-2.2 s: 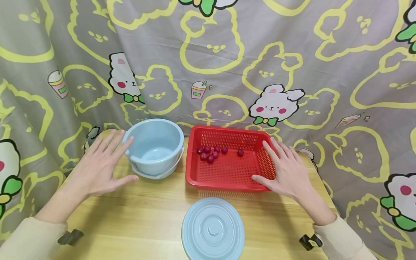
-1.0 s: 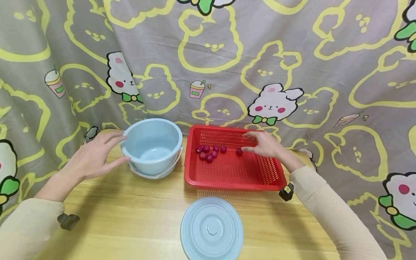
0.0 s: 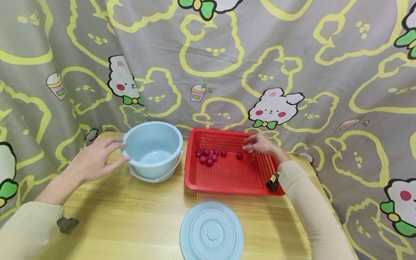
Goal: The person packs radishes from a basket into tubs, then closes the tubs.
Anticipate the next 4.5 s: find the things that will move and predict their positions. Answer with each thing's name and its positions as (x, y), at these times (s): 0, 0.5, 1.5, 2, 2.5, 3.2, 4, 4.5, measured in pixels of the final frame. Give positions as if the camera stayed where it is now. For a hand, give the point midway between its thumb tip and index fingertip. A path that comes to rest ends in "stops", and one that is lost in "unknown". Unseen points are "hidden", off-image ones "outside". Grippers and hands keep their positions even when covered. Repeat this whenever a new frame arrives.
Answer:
small red radish: (240, 155) (240, 155) (238, 155) (237, 153) (233, 145) (219, 132) (194, 128) (175, 131)
right hand: (245, 146) (243, 150) (239, 156) (238, 154) (232, 146) (219, 132) (194, 128) (174, 131)

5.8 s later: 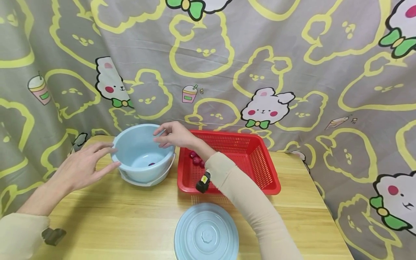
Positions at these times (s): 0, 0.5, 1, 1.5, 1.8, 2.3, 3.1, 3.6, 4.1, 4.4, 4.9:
right hand: (154, 138) (159, 134) (176, 134) (196, 133) (206, 133) (215, 139) (219, 149) (218, 152) (216, 154) stops

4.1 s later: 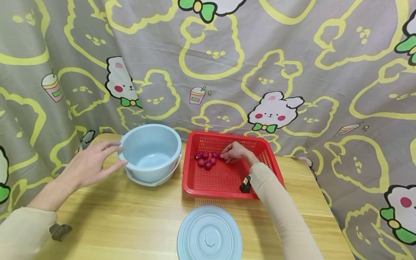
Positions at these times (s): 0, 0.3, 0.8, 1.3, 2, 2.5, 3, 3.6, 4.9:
small red radish: (222, 157) (221, 157) (220, 157) (221, 152) (221, 143) (217, 139) (204, 136) (177, 136) (154, 152)
right hand: (221, 156) (220, 158) (220, 159) (222, 153) (222, 145) (217, 140) (204, 137) (178, 136) (157, 144)

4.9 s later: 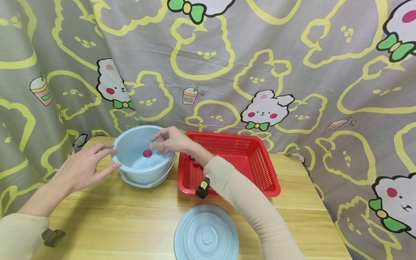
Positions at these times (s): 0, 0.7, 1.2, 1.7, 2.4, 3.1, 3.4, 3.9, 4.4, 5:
right hand: (150, 145) (159, 141) (173, 145) (189, 146) (202, 143) (210, 147) (210, 150) (208, 155) (208, 159) (209, 159)

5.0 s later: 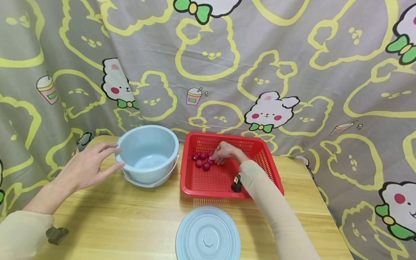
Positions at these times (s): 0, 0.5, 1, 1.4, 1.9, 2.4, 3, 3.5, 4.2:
small red radish: (211, 161) (211, 161) (210, 162) (212, 159) (213, 154) (211, 150) (201, 143) (185, 137) (156, 141)
right hand: (212, 160) (212, 162) (210, 163) (212, 161) (213, 155) (211, 150) (201, 143) (185, 138) (155, 142)

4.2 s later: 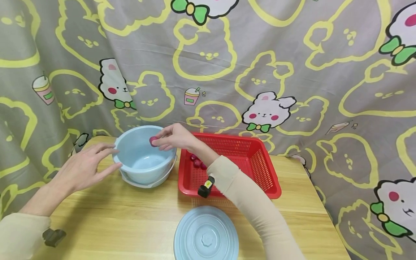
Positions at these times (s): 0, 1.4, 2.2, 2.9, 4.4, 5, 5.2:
small red radish: (154, 141) (138, 166) stops
right hand: (153, 142) (175, 137) (201, 142) (209, 146) (207, 155) (208, 158) (208, 159)

